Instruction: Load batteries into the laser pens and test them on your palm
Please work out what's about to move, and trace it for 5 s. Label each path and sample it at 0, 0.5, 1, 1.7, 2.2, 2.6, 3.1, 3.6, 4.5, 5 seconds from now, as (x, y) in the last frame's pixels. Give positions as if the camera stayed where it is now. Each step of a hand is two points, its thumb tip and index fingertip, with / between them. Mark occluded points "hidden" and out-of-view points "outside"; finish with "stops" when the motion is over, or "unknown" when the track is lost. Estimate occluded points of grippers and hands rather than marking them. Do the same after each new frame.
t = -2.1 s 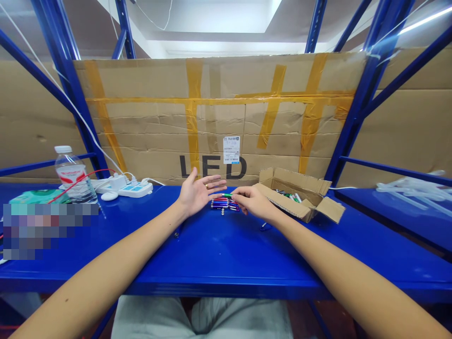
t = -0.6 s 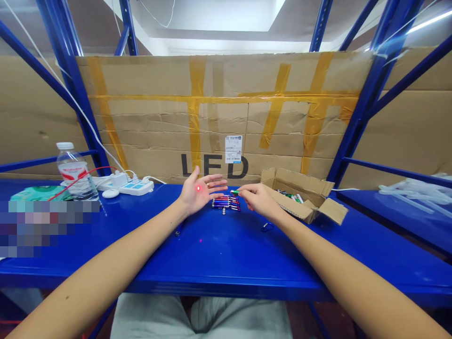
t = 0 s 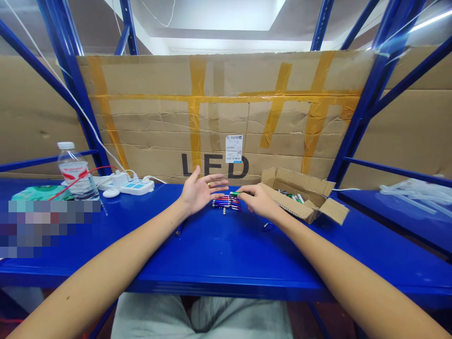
green laser pen: (236, 194) (236, 195) (235, 195) (232, 197) (227, 195) (228, 195) (230, 193) (227, 190) (224, 193) (225, 194)
left hand: (201, 164)/(223, 176) (201, 165)/(223, 176) (204, 165)/(225, 178) (230, 196)/(232, 197) (223, 197)/(227, 196) (222, 194)/(224, 195) stops
right hand: (239, 195)/(235, 201) (239, 196)/(235, 202) (236, 195)/(234, 203) (234, 202)/(235, 197) (241, 195)/(242, 195) (243, 196)/(238, 194) (239, 194)/(242, 192) (239, 193)/(236, 194) (236, 193)/(232, 195) (237, 192)/(233, 197)

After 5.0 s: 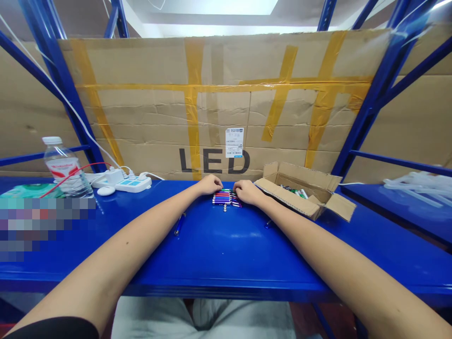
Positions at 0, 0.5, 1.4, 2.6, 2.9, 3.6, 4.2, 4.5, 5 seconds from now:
blue laser pen: (179, 225) (179, 225) (179, 225) (237, 221) (251, 186) (245, 192) (241, 203) (239, 206) (236, 206)
left hand: (220, 189)/(223, 190) (218, 189)/(224, 190) (206, 182)/(210, 184) (222, 226)/(220, 224) (224, 209)/(227, 211) (223, 212)/(228, 213) (218, 211)/(223, 208) (218, 211)/(221, 212) (214, 215)/(216, 216)
right hand: (238, 189)/(234, 194) (237, 190)/(233, 193) (239, 185)/(235, 190) (242, 229)/(232, 218) (249, 190)/(245, 182) (244, 197)/(241, 190) (242, 211)/(240, 208) (241, 214)/(235, 210) (240, 217)/(230, 208)

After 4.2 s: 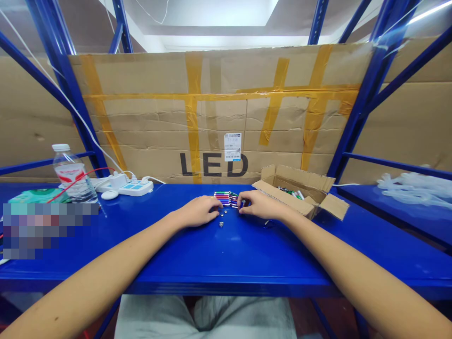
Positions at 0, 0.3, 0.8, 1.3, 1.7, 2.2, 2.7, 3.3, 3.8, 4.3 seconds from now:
blue laser pen: (241, 204) (239, 208) (235, 208) stops
silver button battery: (222, 214) (222, 214) (222, 214) (222, 214) (222, 214) (222, 214) (220, 216) (230, 204) hidden hidden
left hand: (218, 213)/(223, 210) (218, 213)/(222, 214) (214, 216)/(216, 217) (228, 207)/(233, 205) (225, 209)/(236, 202) (221, 211)/(225, 213) (220, 217)/(217, 218) (229, 208)/(231, 206) (222, 209)/(228, 208) (221, 213)/(222, 215)
right hand: (242, 212)/(240, 209) (240, 215)/(235, 211) (239, 217)/(230, 209) (230, 216)/(227, 215) (232, 211)/(230, 211) (237, 209)/(231, 208) (236, 211)/(233, 214) (231, 216)/(232, 217) (236, 212)/(233, 214) (235, 211)/(235, 215)

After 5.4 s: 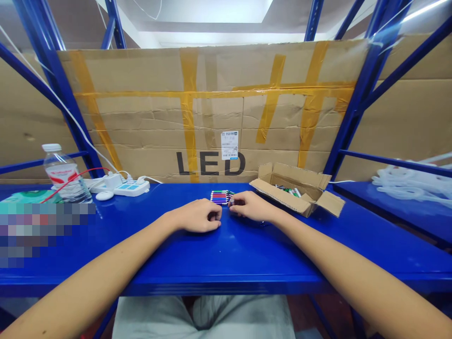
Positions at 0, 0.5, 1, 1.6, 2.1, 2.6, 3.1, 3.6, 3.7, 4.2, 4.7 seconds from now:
blue laser pen: (232, 204) (231, 200) (228, 202) (228, 204) (228, 203) (230, 203) (226, 202) (227, 202) (229, 202) (228, 201) (224, 196)
silver button battery: (218, 220) (220, 200) (224, 201) hidden hidden hidden hidden hidden hidden hidden hidden
left hand: (218, 224)/(218, 225) (220, 202)/(220, 203) (222, 205)/(223, 205) (221, 204)/(222, 205) (222, 205)/(222, 207) (224, 204)/(224, 205) (223, 204)/(223, 205) (224, 205)/(224, 206) (223, 202)/(223, 204) (222, 203)/(222, 205) (217, 196)/(218, 197)
right hand: (232, 208)/(235, 212) (231, 204)/(230, 208) (229, 204)/(217, 202) (230, 207)/(220, 205) (230, 205)/(232, 207) (229, 206)/(230, 204) (227, 202)/(224, 204) (228, 203)/(226, 207) (227, 208)/(225, 202) (232, 203)/(229, 203) (229, 201)/(228, 193)

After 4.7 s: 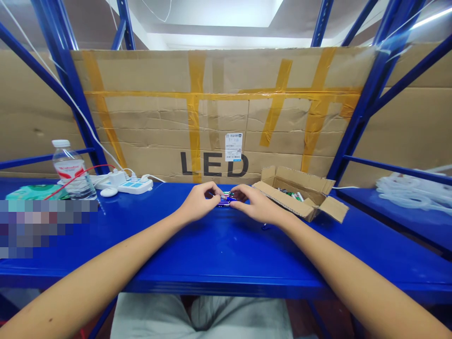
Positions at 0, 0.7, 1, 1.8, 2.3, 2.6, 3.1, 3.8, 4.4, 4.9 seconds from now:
blue laser pen: (227, 197) (214, 187) (202, 190) (223, 208) (222, 202) (223, 202) (222, 203) (225, 203) (224, 197) (225, 202)
blue pen end cap with clip: hidden (248, 215) (241, 212) (231, 209) (231, 202) (232, 202) (232, 203) (231, 203) (238, 197) (235, 215)
left hand: (219, 197)/(221, 198) (208, 182)/(205, 183) (210, 180)/(210, 180) (229, 213)/(230, 214) (230, 203)/(227, 207) (229, 204)/(227, 207) (230, 205)/(227, 208) (226, 208)/(226, 204) (224, 202)/(219, 198) (229, 200)/(226, 198)
right hand: (231, 202)/(231, 194) (259, 224)/(255, 225) (253, 227)/(247, 226) (231, 213)/(233, 215) (231, 202)/(235, 203) (230, 203)/(237, 203) (232, 204)/(236, 204) (233, 206)/(232, 208) (239, 194)/(240, 199) (227, 205)/(228, 214)

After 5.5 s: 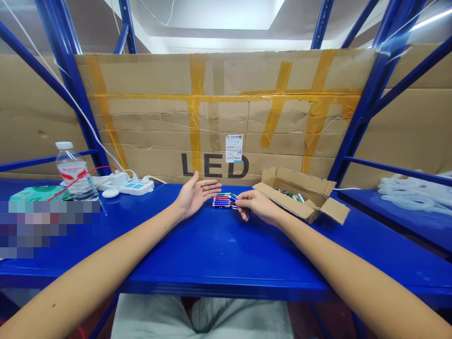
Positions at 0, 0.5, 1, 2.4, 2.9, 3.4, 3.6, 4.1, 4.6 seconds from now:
right hand: (233, 204)/(239, 208) (233, 205)/(239, 208) (233, 202)/(244, 205) (235, 205)/(241, 204) (236, 201)/(246, 200) (239, 202)/(247, 201) (238, 203)/(247, 202) stops

